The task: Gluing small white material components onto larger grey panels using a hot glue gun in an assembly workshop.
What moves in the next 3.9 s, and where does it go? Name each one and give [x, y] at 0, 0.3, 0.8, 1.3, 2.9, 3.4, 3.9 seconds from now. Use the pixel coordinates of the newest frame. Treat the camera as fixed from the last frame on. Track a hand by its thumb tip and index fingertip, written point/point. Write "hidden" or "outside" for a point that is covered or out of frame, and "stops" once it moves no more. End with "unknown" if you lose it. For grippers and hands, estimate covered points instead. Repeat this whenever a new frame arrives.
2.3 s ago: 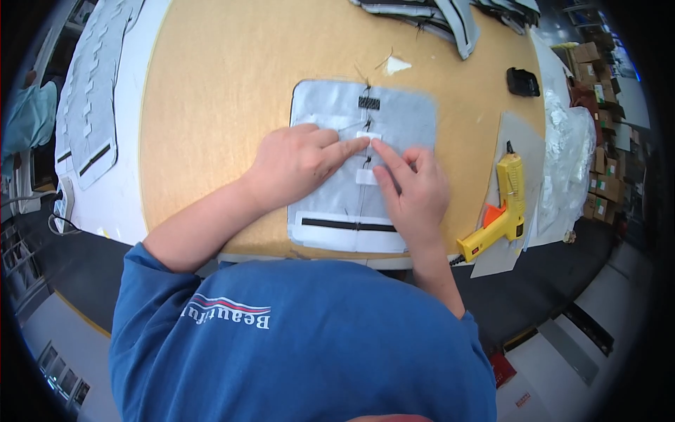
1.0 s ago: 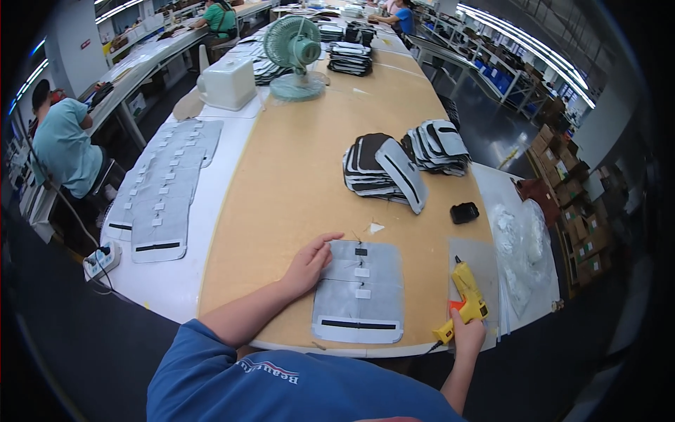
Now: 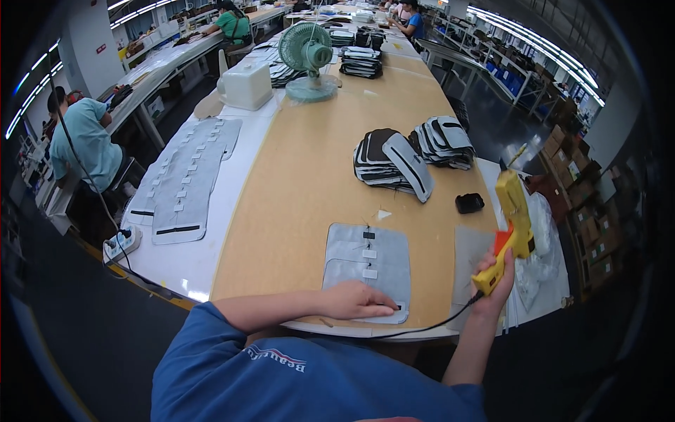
yellow hot glue gun: [517, 228] [555, 191] [497, 234] [415, 246] [412, 249] [416, 249] [420, 256]
left hand: [389, 314]/[391, 309] [356, 340]/[342, 343] [301, 320]/[297, 325] [342, 266]/[347, 255] unknown
right hand: [511, 248]/[496, 243] [552, 203]/[533, 185] [497, 262]/[488, 241] [419, 280]/[417, 259] [416, 278]/[415, 262] [422, 272]/[418, 269] [425, 279]/[422, 273]

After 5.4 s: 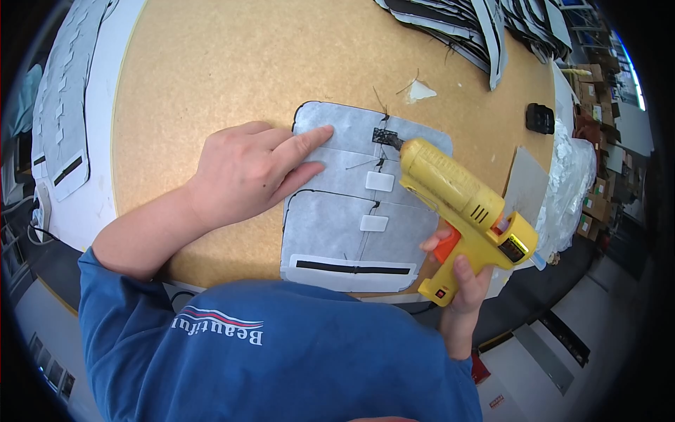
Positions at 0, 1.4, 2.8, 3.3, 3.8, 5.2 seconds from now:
yellow hot glue gun: [467, 214] [471, 215] [461, 211] [468, 214] [472, 211] [523, 241]
left hand: [311, 166]/[327, 132] [310, 166]/[327, 132] [312, 169]/[329, 134] [312, 168]/[328, 134] [312, 167]/[330, 133] [230, 157]/[254, 106]
right hand: [457, 257]/[453, 220] [456, 258]/[457, 220] [449, 255]/[453, 211] [452, 260]/[454, 218] [455, 253]/[454, 216] [522, 248]/[510, 231]

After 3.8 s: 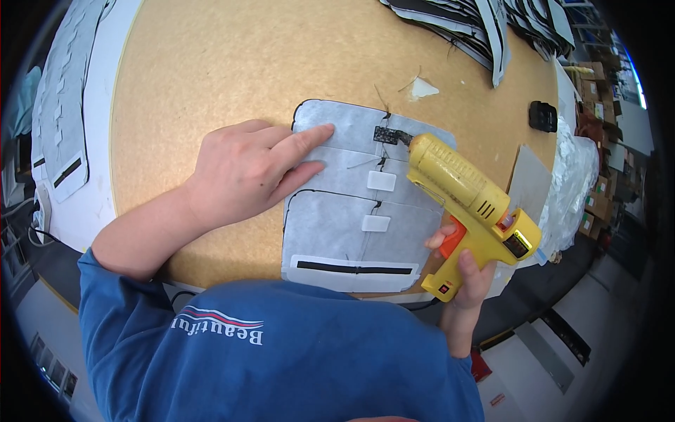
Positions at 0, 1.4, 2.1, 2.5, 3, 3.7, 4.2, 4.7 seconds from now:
yellow hot glue gun: [475, 211] [518, 230] [526, 244] stops
bunch of small white tabs: hidden [218, 150] [299, 243] [342, 288] [354, 292] [332, 272] stops
small white tab: hidden hidden hidden hidden [365, 298] [397, 277] [375, 272] [371, 269]
left hand: [312, 167]/[329, 132] [227, 158]/[250, 106] [335, 278]/[344, 192] [343, 314]/[391, 226] [350, 319]/[402, 226] [358, 283]/[373, 273] [374, 292]/[369, 278] [362, 279]/[359, 276]
right hand: [457, 253]/[457, 215] [525, 247]/[512, 230] [504, 264]/[499, 271] outside [379, 299]/[394, 302] [399, 283]/[414, 288] [387, 285]/[389, 283] [379, 275]/[385, 266]

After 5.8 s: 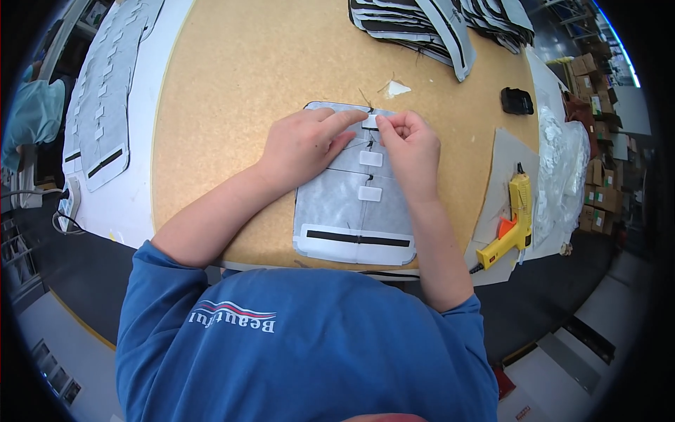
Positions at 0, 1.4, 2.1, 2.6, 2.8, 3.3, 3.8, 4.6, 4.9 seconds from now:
set of overlapping grey panels with white tabs: [359, 184] [359, 184] [359, 184] [359, 184] [358, 185] [200, 187] [110, 191] [95, 211] [95, 211]
small white tab: [372, 122] [370, 122] [370, 122] [370, 122] [373, 122] [197, 111] [104, 146] [98, 155] hidden
left hand: [351, 137]/[361, 119] [348, 140]/[365, 129] [346, 131]/[358, 107] [339, 137]/[302, 126] [341, 163]/[312, 162] [169, 165]/[160, 161] [93, 182]/[87, 187] [140, 121]/[118, 129] [128, 132]/[110, 133]
right hand: [379, 120]/[384, 128] [396, 158]/[379, 131] [376, 150]/[376, 126] [377, 148]/[379, 121] [381, 144]/[386, 115] [433, 127]/[446, 106] [431, 122]/[441, 104] [419, 127]/[418, 116] [410, 130]/[411, 120]

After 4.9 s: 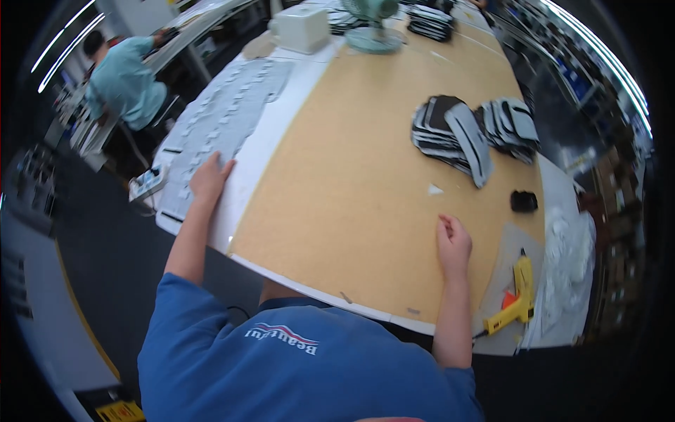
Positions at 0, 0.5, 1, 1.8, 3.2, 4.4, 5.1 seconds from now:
grey panel with black strip: [469, 142] [469, 142] [469, 124] [407, 231] [406, 216] stops
grey panel with black strip: hidden [446, 111] [446, 111] [446, 111] [443, 182] [396, 247] [397, 248]
left hand: [234, 161]/[216, 154] [314, 166]/[330, 164] [378, 192]/[386, 206] [381, 209]/[376, 211] [391, 252]/[393, 239] [363, 228]/[348, 229] [394, 221]/[407, 219]
right hand: [440, 224]/[442, 217] [442, 213]/[448, 203] [465, 144]/[472, 135] [456, 138]/[466, 123] [497, 198]/[479, 183] [435, 267]/[435, 261] [430, 269]/[433, 264]

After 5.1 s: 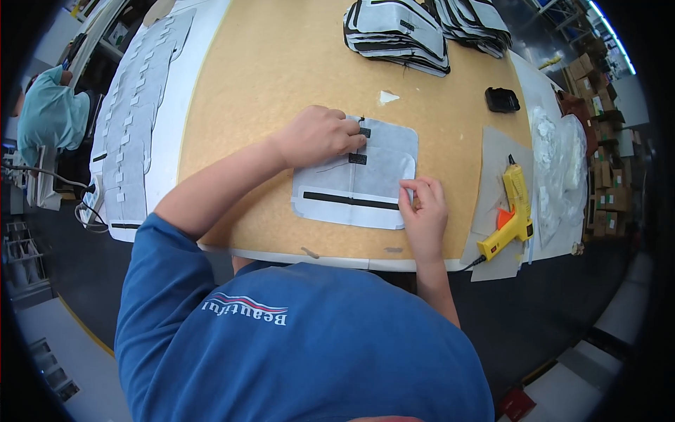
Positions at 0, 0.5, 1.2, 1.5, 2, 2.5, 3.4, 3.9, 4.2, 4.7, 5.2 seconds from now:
grey panel with black strip: [392, 18] [392, 18] [392, 18] [392, 18] [428, 4] [411, 159] [352, 226] [355, 209] [354, 208] [363, 201] [363, 201]
left hand: [344, 146]/[361, 140] [322, 149]/[324, 143] [286, 121]/[298, 115] [278, 120]/[298, 113] [280, 113]/[296, 113] [273, 109]/[286, 106] [308, 203]/[315, 206] [313, 193]/[294, 200] [315, 192]/[299, 192] [319, 181]/[307, 153] [313, 175]/[304, 149]
right hand: [404, 194]/[406, 187] [404, 193]/[406, 186] [408, 49]/[413, 27] [392, 38]/[395, 19] outside [463, 162]/[468, 141] [412, 222]/[398, 205] [402, 199]/[414, 174] [404, 196]/[411, 176] [409, 195]/[419, 181] [486, 222]/[499, 238]

